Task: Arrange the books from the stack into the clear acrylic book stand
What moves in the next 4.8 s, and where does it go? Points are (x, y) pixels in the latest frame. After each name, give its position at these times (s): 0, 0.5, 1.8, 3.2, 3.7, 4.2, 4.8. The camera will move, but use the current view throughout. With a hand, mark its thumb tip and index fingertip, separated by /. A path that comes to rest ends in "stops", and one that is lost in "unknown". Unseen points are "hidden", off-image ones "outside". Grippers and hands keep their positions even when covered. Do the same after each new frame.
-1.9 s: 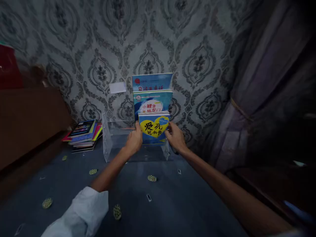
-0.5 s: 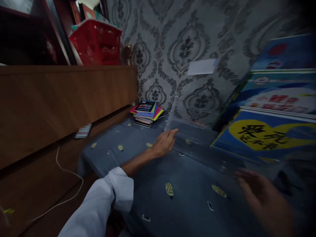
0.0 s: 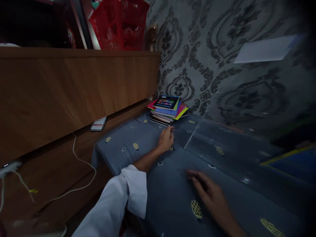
black book with colorful pictures: (166, 102) (166, 102) (168, 102) (165, 114) (161, 144) (157, 146) (165, 154)
left hand: (171, 134)/(175, 128) (172, 131)/(176, 127) (171, 106)/(171, 107) (161, 122)/(170, 116) (162, 156)/(168, 141) (162, 138)/(161, 132) (166, 147)/(159, 141)
right hand: (191, 176)/(186, 173) (163, 165)/(158, 166) (164, 164)/(158, 165) (164, 164)/(158, 165) (175, 167)/(170, 165) (208, 196)/(198, 194) (214, 200)/(204, 193)

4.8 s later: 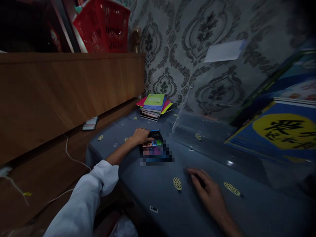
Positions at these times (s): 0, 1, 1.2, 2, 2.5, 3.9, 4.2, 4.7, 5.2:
black book with colorful pictures: (154, 145) (205, 179) (206, 180) (223, 190) (230, 192) (230, 194) (227, 191) (226, 192) (224, 193)
left hand: (154, 138)/(148, 134) (182, 164)/(178, 158) (182, 162)/(182, 155) (200, 170)/(203, 163) (225, 184)/(226, 175) outside (245, 211)/(257, 216) (195, 158)/(199, 157) (191, 156)/(197, 159)
right hand: (190, 174)/(184, 170) (235, 190)/(224, 179) (237, 192)/(226, 180) (264, 204)/(255, 186) (281, 211)/(274, 192) (285, 205)/(270, 189) (281, 206)/(263, 192) (257, 204)/(249, 192) (208, 178)/(200, 167)

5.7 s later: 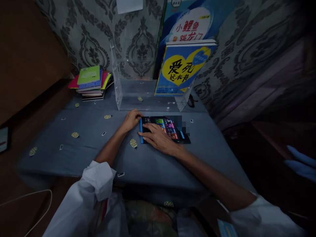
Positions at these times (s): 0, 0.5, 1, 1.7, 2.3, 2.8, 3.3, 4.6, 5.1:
black book with colorful pictures: (163, 130) (162, 130) (164, 131) (169, 131) (170, 135) (171, 134) (171, 135) (169, 134) (168, 134)
left hand: (139, 117)/(144, 117) (139, 117)/(143, 117) (140, 117)/(144, 118) (153, 115)/(157, 115) (173, 123)/(178, 120) (182, 143)/(189, 141) (184, 144)/(185, 144) (153, 118)/(151, 106) (154, 123)/(156, 111)
right hand: (144, 138)/(137, 134) (145, 149)/(139, 141) (172, 151)/(165, 140) (181, 159)/(177, 148) (160, 166)/(155, 155) (160, 165)/(155, 155) (160, 165)/(155, 154) (155, 119)/(151, 116) (165, 118)/(164, 116)

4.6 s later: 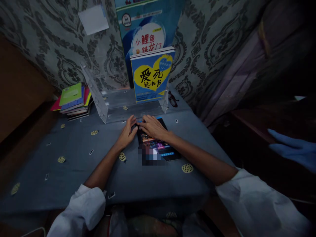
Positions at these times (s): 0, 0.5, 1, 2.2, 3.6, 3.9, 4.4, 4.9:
black book with colorful pictures: (156, 140) (156, 140) (157, 139) (155, 140) (141, 143) stops
left hand: (137, 127)/(134, 115) (140, 131)/(140, 119) (140, 132)/(143, 125) (140, 131)/(143, 125) (164, 161)/(159, 162) (155, 146)/(152, 140) (156, 143)/(151, 143) (156, 141)/(152, 144)
right hand: (140, 127)/(137, 124) (150, 124)/(149, 122) (162, 123)/(158, 120) (162, 124)/(158, 120) (161, 129)/(157, 127) (164, 130)/(157, 129) (165, 128)/(159, 125) (166, 127)/(159, 124)

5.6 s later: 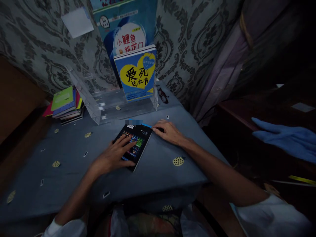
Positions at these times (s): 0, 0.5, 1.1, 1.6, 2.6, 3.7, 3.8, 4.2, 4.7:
black book with colorful pictures: (132, 144) (136, 138) (139, 133) stops
left hand: (133, 163)/(136, 143) (136, 157)/(139, 142) (144, 153)/(145, 144) (144, 152)/(146, 144) (126, 129)/(128, 123) (127, 149)/(130, 141) (127, 149)/(129, 141) (127, 149)/(130, 141) (129, 133)/(131, 124)
right hand: (152, 129)/(150, 131) (150, 126)/(145, 122) (150, 131)/(145, 125) (149, 143)/(145, 125) (151, 148)/(146, 124) (125, 131)/(123, 123) (129, 129)/(129, 120) (143, 125)/(140, 116) (145, 121)/(140, 116)

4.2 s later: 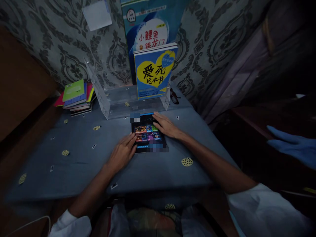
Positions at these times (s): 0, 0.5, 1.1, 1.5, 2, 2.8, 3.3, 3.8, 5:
left hand: (135, 145)/(139, 137) (138, 130)/(140, 121) (161, 150)/(168, 138) (161, 152)/(170, 147) (158, 149)/(170, 147) (155, 144)/(160, 138) (137, 126)/(137, 118) (136, 126)/(135, 117) (131, 123)/(135, 120)
right hand: (152, 123)/(149, 115) (155, 119)/(149, 114) (155, 118)/(151, 114) (153, 120)/(149, 115) (157, 129)/(151, 123) (158, 129)/(152, 124) (158, 129)/(152, 123) (142, 124)/(138, 118) (155, 120)/(151, 114)

